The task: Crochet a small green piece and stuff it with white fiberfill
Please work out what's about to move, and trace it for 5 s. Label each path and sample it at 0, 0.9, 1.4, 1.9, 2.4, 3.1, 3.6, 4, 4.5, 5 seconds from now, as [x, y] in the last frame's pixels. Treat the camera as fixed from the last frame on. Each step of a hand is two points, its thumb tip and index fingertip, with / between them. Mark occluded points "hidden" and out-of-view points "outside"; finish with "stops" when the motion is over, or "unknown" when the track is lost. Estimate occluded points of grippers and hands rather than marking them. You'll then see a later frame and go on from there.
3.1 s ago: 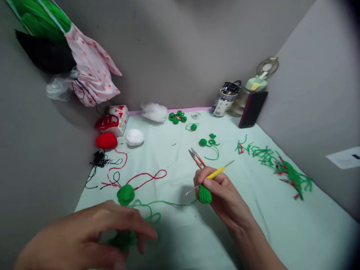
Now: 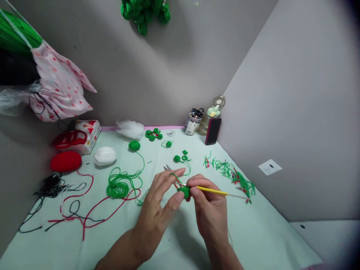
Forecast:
yellow-handled crochet hook: [213, 191] [197, 234] [217, 206] [211, 185] [218, 190] [218, 217] [220, 205] [215, 238] [208, 230] [197, 237]
small green crochet piece: [184, 193] [179, 194] [177, 194] [179, 193] [175, 193] [172, 191] [172, 191] [172, 190] [170, 187] [177, 194]
left hand: [181, 189]/[186, 173] [181, 188]/[176, 171] [182, 188]/[183, 176] [182, 190]/[181, 172] [180, 192]/[178, 173] [176, 191]/[175, 174] [175, 191]/[174, 174] [174, 191]/[178, 178] [174, 187]/[172, 171] [179, 190]/[178, 171]
right hand: [191, 185]/[189, 184] [183, 199]/[174, 192] [192, 194]/[185, 191] [197, 183]/[191, 185] [200, 188]/[191, 192] [193, 201]/[182, 202] [196, 197]/[186, 198] [188, 206]/[177, 206] [184, 203]/[174, 202] [181, 202]/[173, 197]

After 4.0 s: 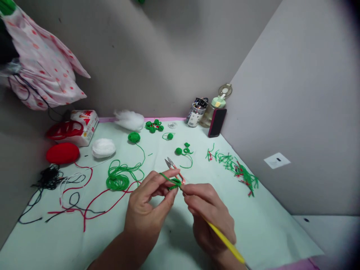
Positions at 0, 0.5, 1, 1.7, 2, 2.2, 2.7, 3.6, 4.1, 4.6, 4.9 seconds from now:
yellow-handled crochet hook: [224, 239] [216, 230] [203, 236] [206, 221] [217, 184] [214, 193] [216, 177] [228, 192] [223, 192] [214, 177] [219, 184]
left hand: [177, 186]/[181, 173] [176, 182]/[174, 164] [183, 186]/[181, 165] [182, 184]/[182, 169] [184, 188]/[182, 169] [185, 189]/[184, 172] [181, 187]/[181, 171] [178, 183]/[179, 166] [178, 181]/[181, 169] [179, 183]/[181, 170] [177, 186]/[178, 169]
right hand: [193, 203]/[180, 203] [188, 199]/[177, 198] [185, 197]/[176, 193] [184, 195]/[176, 189] [197, 183]/[190, 186] [190, 187]/[184, 186] [202, 177]/[195, 181] [203, 186]/[193, 185] [196, 184]/[189, 183] [200, 177]/[193, 181] [201, 183]/[192, 186]

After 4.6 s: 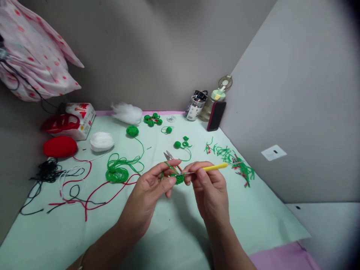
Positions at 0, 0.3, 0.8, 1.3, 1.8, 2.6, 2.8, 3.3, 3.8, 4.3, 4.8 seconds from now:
yellow-handled crochet hook: [213, 167] [218, 173] [222, 189] [204, 206] [214, 169] [210, 164] [212, 171] [214, 165] [192, 222] [213, 175] [218, 170]
small green crochet piece: [178, 178] [174, 179] [175, 178] [171, 176] [180, 179] [173, 184] [176, 181] [176, 178] [177, 179] [176, 179] [173, 179]
left hand: [178, 174]/[181, 161] [177, 176]/[177, 160] [179, 174]/[180, 160] [179, 174]/[179, 159] [179, 174]/[179, 160] [178, 181]/[182, 159] [182, 180]/[178, 156] [177, 175]/[176, 157] [181, 178]/[175, 156] [178, 176]/[176, 155] [176, 176]/[173, 155]
right hand: [199, 167]/[192, 171] [200, 173]/[191, 176] [194, 180]/[186, 176] [186, 181]/[177, 177] [197, 169]/[190, 172] [200, 164]/[193, 172] [194, 172]/[186, 176] [201, 165]/[192, 172] [181, 187]/[170, 184] [193, 172]/[186, 173] [201, 170]/[191, 173]

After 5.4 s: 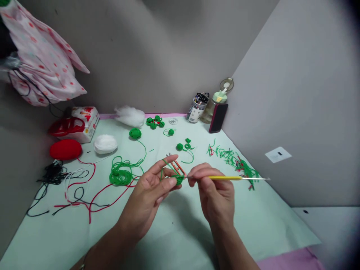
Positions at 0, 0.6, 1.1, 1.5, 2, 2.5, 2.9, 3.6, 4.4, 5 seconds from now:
yellow-handled crochet hook: [222, 178] [213, 179] [220, 175] [227, 187] [217, 194] [216, 170] [220, 193] [194, 218] [219, 177] [214, 186]
left hand: [180, 175]/[178, 156] [182, 177]/[178, 159] [179, 177]/[178, 160] [179, 176]/[180, 161] [180, 174]/[182, 163] [181, 178]/[182, 164] [180, 181]/[178, 163] [181, 176]/[179, 160] [180, 179]/[179, 161] [183, 179]/[181, 163]
right hand: [201, 175]/[193, 176] [195, 175]/[188, 176] [201, 174]/[192, 177] [199, 180]/[191, 178] [193, 181]/[187, 177] [201, 169]/[193, 173] [194, 185]/[184, 183] [183, 187]/[174, 181] [200, 175]/[190, 177] [194, 177]/[185, 177]

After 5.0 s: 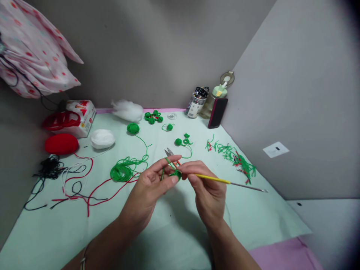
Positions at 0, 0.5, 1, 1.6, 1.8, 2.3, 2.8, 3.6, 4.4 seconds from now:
yellow-handled crochet hook: [211, 178] [223, 169] [215, 161] [227, 175] [211, 168] [213, 169] [211, 170] [189, 210] [218, 167]
left hand: [181, 173]/[179, 156] [178, 170]/[178, 156] [179, 171]/[178, 156] [175, 168]/[175, 153] [179, 171]/[177, 152] [179, 170]/[178, 155] [179, 173]/[174, 151] [179, 172]/[175, 153] [175, 168]/[175, 154]
right hand: [191, 170]/[183, 171] [200, 168]/[192, 168] [201, 162]/[191, 166] [202, 170]/[193, 170] [193, 166]/[186, 166] [193, 165]/[187, 165] [191, 168]/[185, 167] [178, 183]/[168, 180] [197, 166]/[191, 168]

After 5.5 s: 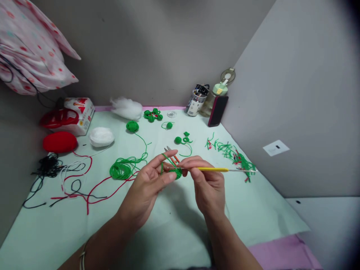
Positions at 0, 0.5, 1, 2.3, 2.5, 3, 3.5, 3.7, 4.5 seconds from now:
yellow-handled crochet hook: [210, 170] [218, 178] [211, 170] [190, 205] [222, 181] [193, 203] [213, 165] [213, 159] [190, 210]
left hand: [179, 168]/[176, 149] [177, 171]/[172, 151] [179, 170]/[179, 153] [180, 172]/[173, 151] [179, 169]/[180, 155] [181, 168]/[178, 153] [180, 170]/[182, 156] [178, 171]/[178, 156] [180, 172]/[175, 152]
right hand: [192, 167]/[186, 168] [195, 174]/[185, 168] [193, 167]/[185, 168] [179, 181]/[169, 175] [195, 174]/[186, 170] [181, 176]/[172, 175] [194, 164]/[186, 164] [200, 160]/[190, 165] [180, 181]/[169, 175]

